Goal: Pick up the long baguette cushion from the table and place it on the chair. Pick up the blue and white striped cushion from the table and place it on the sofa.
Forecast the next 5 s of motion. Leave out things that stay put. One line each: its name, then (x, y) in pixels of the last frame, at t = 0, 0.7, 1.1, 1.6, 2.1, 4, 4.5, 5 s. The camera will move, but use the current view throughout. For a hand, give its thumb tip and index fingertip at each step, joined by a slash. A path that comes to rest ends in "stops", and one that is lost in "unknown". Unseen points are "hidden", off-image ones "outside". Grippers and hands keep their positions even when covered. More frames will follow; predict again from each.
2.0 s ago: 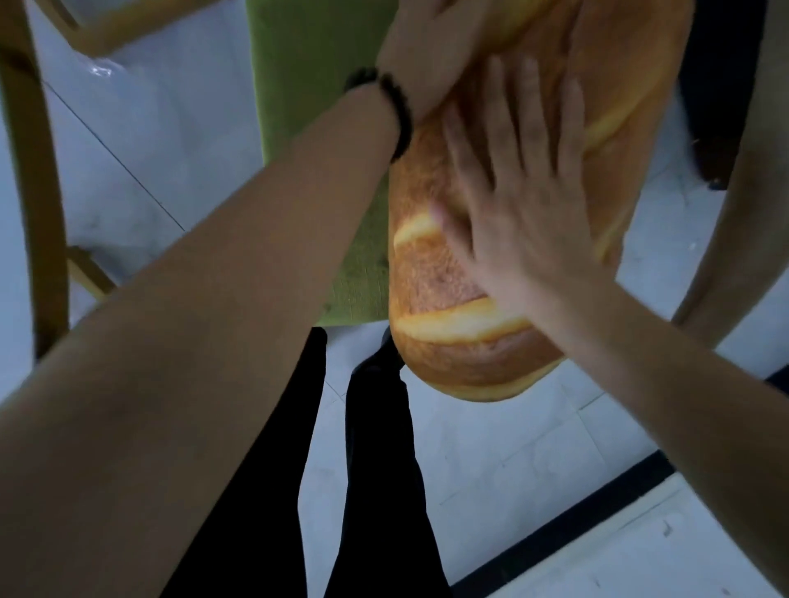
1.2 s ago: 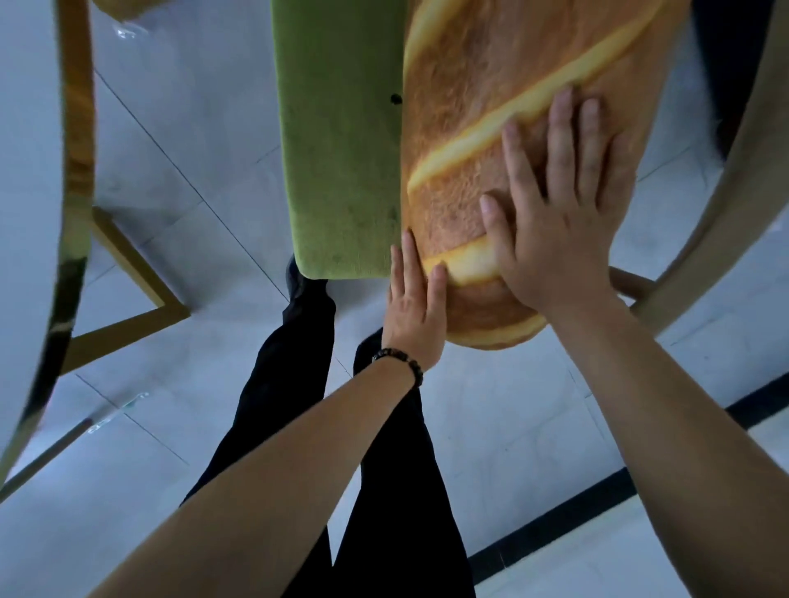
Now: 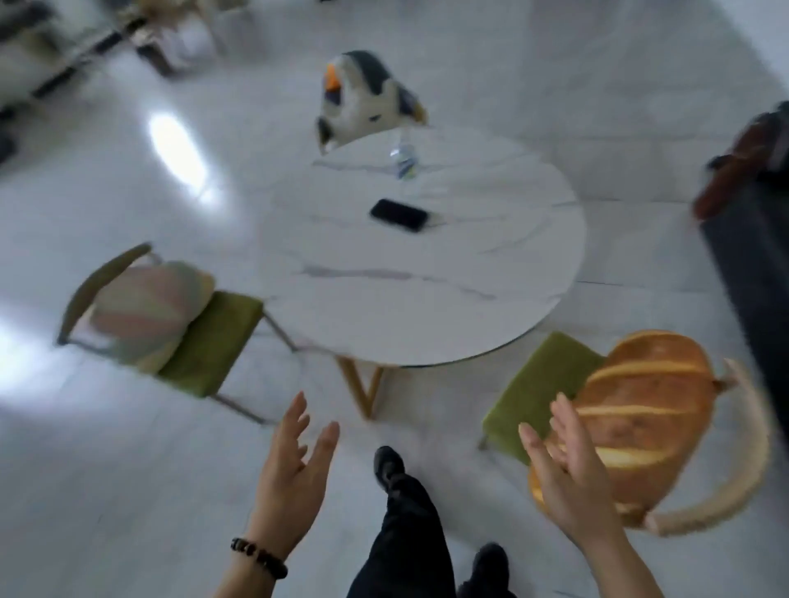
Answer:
left hand: (333, 426)/(305, 390) outside outside outside outside outside outside outside
right hand: (521, 427)/(553, 391) outside outside outside outside unknown

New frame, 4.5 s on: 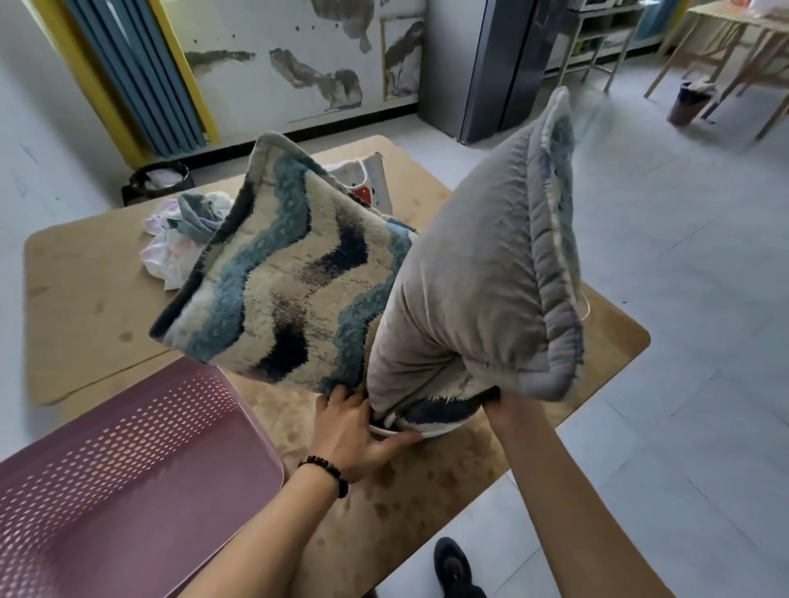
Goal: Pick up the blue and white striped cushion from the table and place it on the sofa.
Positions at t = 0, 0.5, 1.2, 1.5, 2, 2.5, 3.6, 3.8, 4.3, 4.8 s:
blue and white striped cushion: hidden (494, 226) outside outside hidden hidden hidden hidden hidden hidden
left hand: (417, 431)/(390, 406) (432, 410)/(387, 423) (521, 385)/(499, 326) outside unknown

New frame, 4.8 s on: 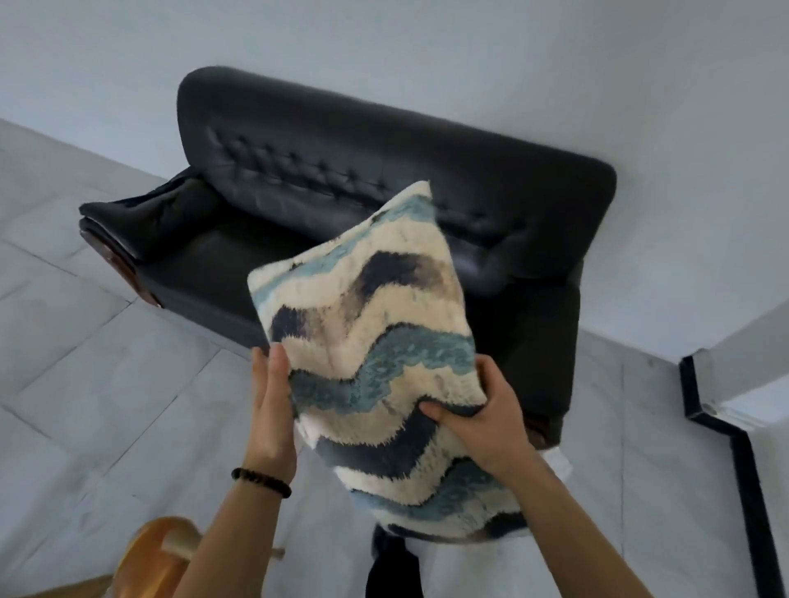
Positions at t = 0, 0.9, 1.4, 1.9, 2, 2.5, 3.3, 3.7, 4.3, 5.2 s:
blue and white striped cushion: (385, 376) (375, 232) (377, 237) (382, 253) (381, 254) (391, 243) (394, 236) (398, 251) (399, 243) (400, 251)
left hand: (279, 342)/(285, 338) (332, 230)/(324, 234) (343, 249)/(333, 242) (361, 232)/(363, 220) (359, 237)/(361, 229) (369, 230)/(373, 217) (363, 236)/(337, 222) (366, 245)/(342, 248) (385, 239)/(386, 225) (350, 274)/(371, 252)
right hand: (421, 410)/(447, 369) (417, 285)/(419, 269) (390, 274)/(403, 267) (415, 260)/(433, 247) (412, 262)/(426, 257) (414, 255)/(435, 246) (424, 249)/(458, 263) (435, 260)/(461, 280) (385, 244)/(396, 233) (422, 296)/(407, 271)

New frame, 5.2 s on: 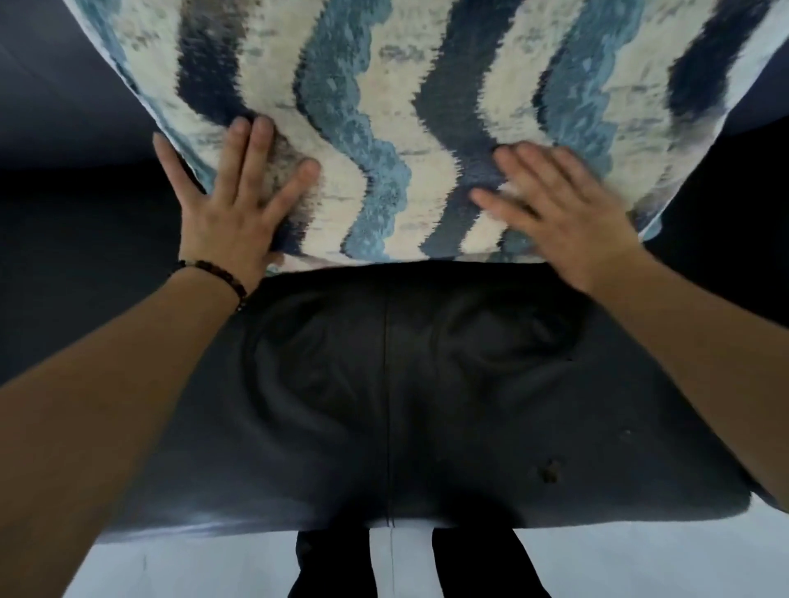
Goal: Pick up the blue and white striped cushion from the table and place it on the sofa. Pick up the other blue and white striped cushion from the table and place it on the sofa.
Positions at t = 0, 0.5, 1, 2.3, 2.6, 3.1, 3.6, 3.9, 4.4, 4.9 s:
blue and white striped cushion: (438, 111) (444, 111) (443, 120) (466, 105) stops
left hand: (276, 249)/(303, 153) (372, 141)/(323, 50) (334, 208)/(242, 197) unknown
right hand: (537, 220)/(485, 178) (477, 131)/(541, 24) (512, 218)/(625, 179) unknown

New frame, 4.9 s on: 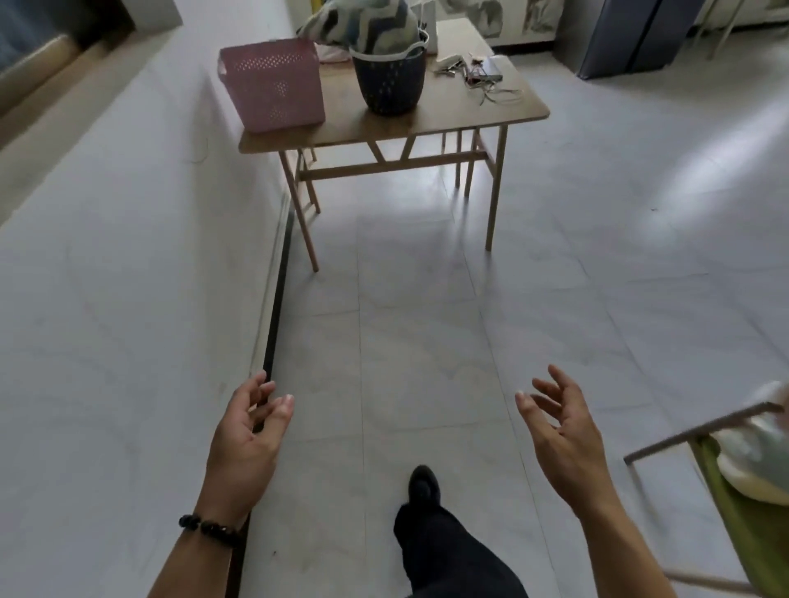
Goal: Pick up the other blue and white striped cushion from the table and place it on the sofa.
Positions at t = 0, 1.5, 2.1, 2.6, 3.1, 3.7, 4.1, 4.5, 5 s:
blue and white striped cushion: (366, 25) outside outside outside outside (627, 40) outside hidden hidden
left hand: (285, 396)/(269, 368) (345, 15)/(334, 42) outside outside outside (635, 71)/(664, 103) outside unknown
right hand: (522, 393)/(548, 359) (406, 9)/(415, 7) outside outside outside (584, 189)/(598, 217) outside outside unknown

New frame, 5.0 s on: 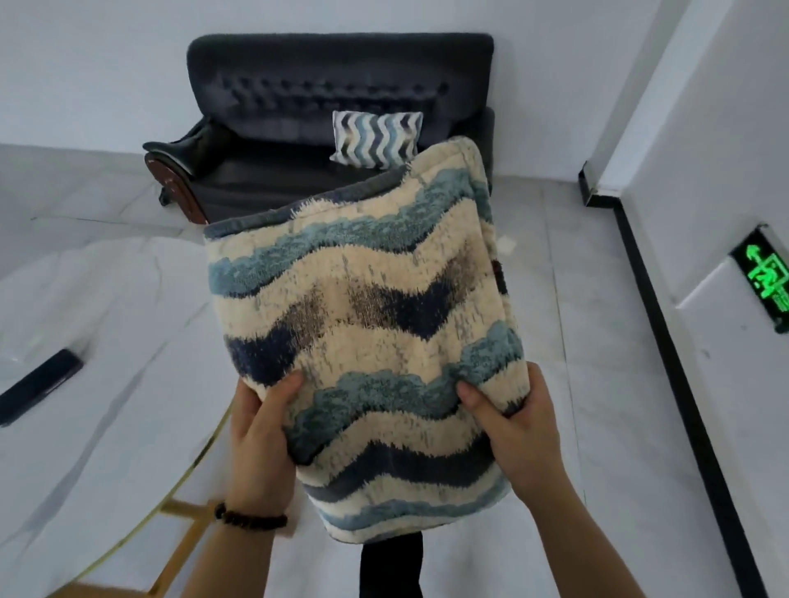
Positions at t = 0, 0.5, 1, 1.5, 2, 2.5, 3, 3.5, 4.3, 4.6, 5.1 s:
blue and white striped cushion: (382, 351) (469, 132) (420, 71) (343, 24) (274, 29) (236, 45) (249, 99) (262, 123) (272, 109) (274, 109) (276, 120)
left hand: (302, 372)/(283, 340) (426, 132)/(420, 121) (396, 63)/(378, 78) (316, 21)/(315, 26) (247, 21)/(247, 25) (211, 53)/(210, 52) (226, 99)/(226, 109) (250, 122)/(248, 122) (255, 105)/(251, 90) (256, 103)/(231, 104) (255, 108)/(235, 108)
right hand: (461, 390)/(489, 363) (510, 157)/(530, 148) (461, 76)/(462, 72) (377, 41)/(385, 33) (299, 42)/(304, 35) (257, 52)/(262, 46) (250, 101)/(253, 97) (262, 115)/(274, 122) (289, 100)/(299, 94) (294, 107)/(316, 107) (297, 120)/(317, 125)

